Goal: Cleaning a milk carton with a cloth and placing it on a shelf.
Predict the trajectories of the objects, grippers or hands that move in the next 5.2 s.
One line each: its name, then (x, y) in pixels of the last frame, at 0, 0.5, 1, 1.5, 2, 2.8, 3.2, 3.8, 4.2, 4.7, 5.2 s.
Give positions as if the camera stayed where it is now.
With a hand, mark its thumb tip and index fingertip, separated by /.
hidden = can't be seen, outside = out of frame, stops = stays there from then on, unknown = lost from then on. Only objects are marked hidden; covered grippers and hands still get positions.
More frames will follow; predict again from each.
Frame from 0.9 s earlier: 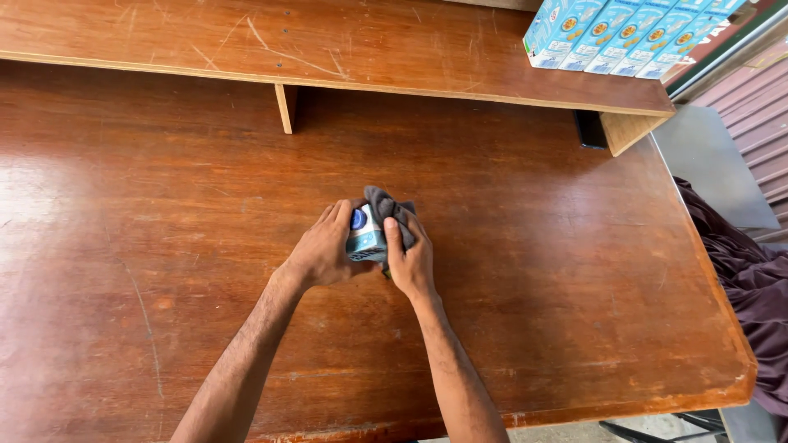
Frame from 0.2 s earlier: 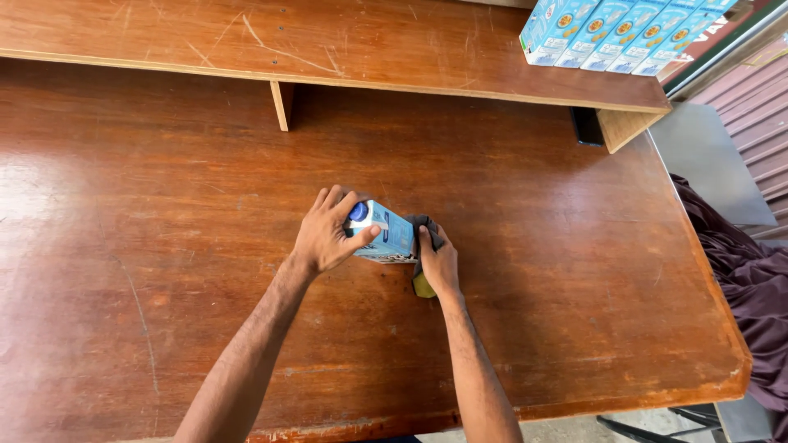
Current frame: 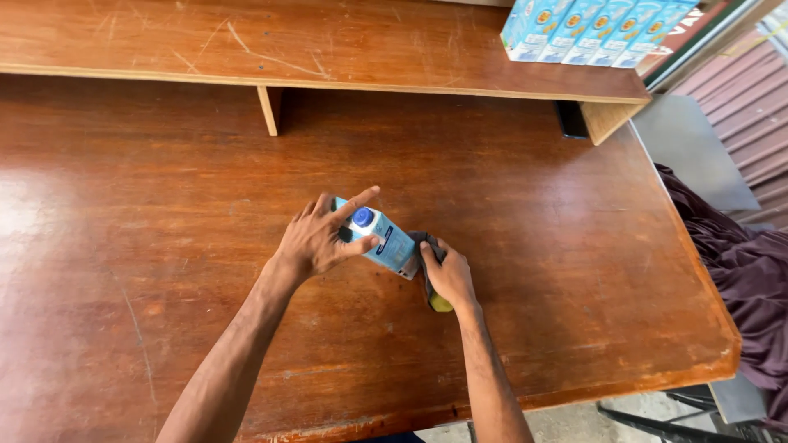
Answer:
light blue Ultra Milk carton: (380, 241) (395, 258) (359, 284) (339, 282) (357, 266) (378, 261) (362, 275) (338, 288) (305, 275) (256, 270) (277, 270)
grey and yellow cloth: (430, 271) (381, 270) (391, 258) (401, 254) (376, 266) (362, 290) (378, 279) (392, 306) (363, 302) (330, 286) (334, 326)
left hand: (376, 241)/(368, 193) (374, 302)/(362, 220) (349, 331)/(335, 244) (359, 301)/(303, 250) (356, 308)/(344, 256) (363, 295)/(357, 263) (357, 310)/(344, 266) (336, 310)/(308, 275) (328, 290)/(304, 287) (249, 269)/(287, 273) (298, 299)/(272, 276)
right hand: (425, 243)/(425, 249) (380, 270)/(371, 249) (386, 247)/(394, 239) (397, 238)/(406, 237) (371, 275)/(377, 247) (346, 299)/(340, 284) (373, 239)/(373, 232) (391, 265)/(384, 262) (361, 266)/(365, 262) (322, 289)/(328, 273) (331, 308)/(347, 263)

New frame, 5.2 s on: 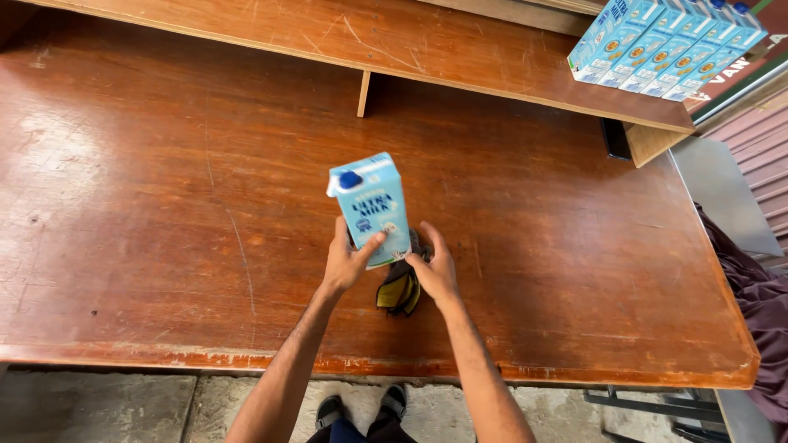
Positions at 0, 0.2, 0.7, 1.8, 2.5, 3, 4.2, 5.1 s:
light blue Ultra Milk carton: (373, 210) (388, 238) (401, 207) (571, 138) (588, 56) (586, 42) (579, 29) (612, 22)
left hand: (391, 235)/(364, 218) (394, 262)/(375, 227) (388, 330)/(388, 311) (549, 211)/(526, 149) (554, 108)/(552, 55) (551, 87)/(553, 41) (543, 70)/(548, 44) (553, 81)/(560, 55)
right hand: (407, 254)/(423, 221) (390, 262)/(409, 220) (390, 233)/(422, 204) (545, 172)/(577, 144) (573, 96)/(596, 73) (572, 81)/(590, 62) (558, 73)/(563, 75) (598, 88)/(602, 72)

